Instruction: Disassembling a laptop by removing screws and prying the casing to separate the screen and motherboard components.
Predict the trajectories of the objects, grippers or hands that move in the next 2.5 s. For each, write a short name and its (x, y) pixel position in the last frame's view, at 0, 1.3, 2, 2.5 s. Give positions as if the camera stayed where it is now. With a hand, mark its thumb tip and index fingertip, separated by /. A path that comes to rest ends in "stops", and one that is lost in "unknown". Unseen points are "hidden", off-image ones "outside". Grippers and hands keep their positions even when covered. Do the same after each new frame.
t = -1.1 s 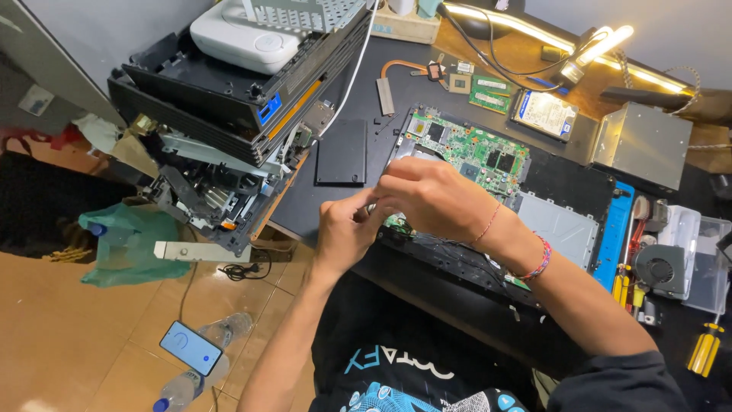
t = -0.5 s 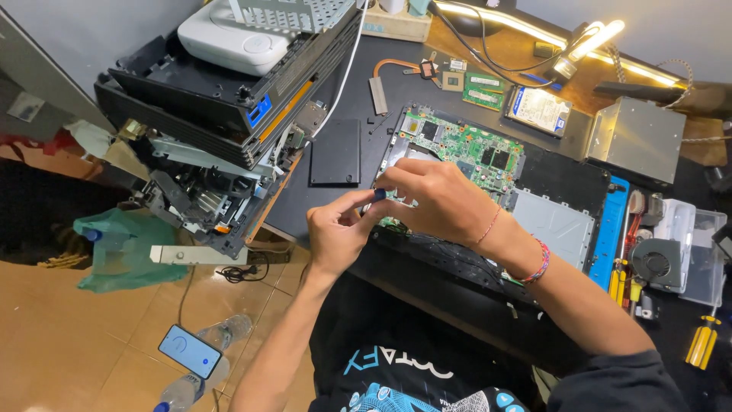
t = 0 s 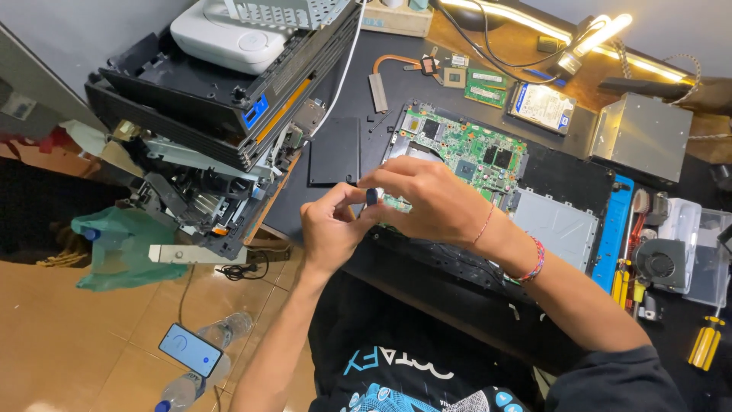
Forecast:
dark blue screwdriver: (373, 197) (371, 200) (393, 190) (489, 183)
left hand: (380, 205)/(371, 199) (382, 211)/(371, 197) (374, 220)/(371, 216) (440, 207)/(438, 205)
right hand: (363, 211)/(363, 191) (367, 211)/(360, 191) (391, 198)/(379, 182) (486, 186)/(494, 165)

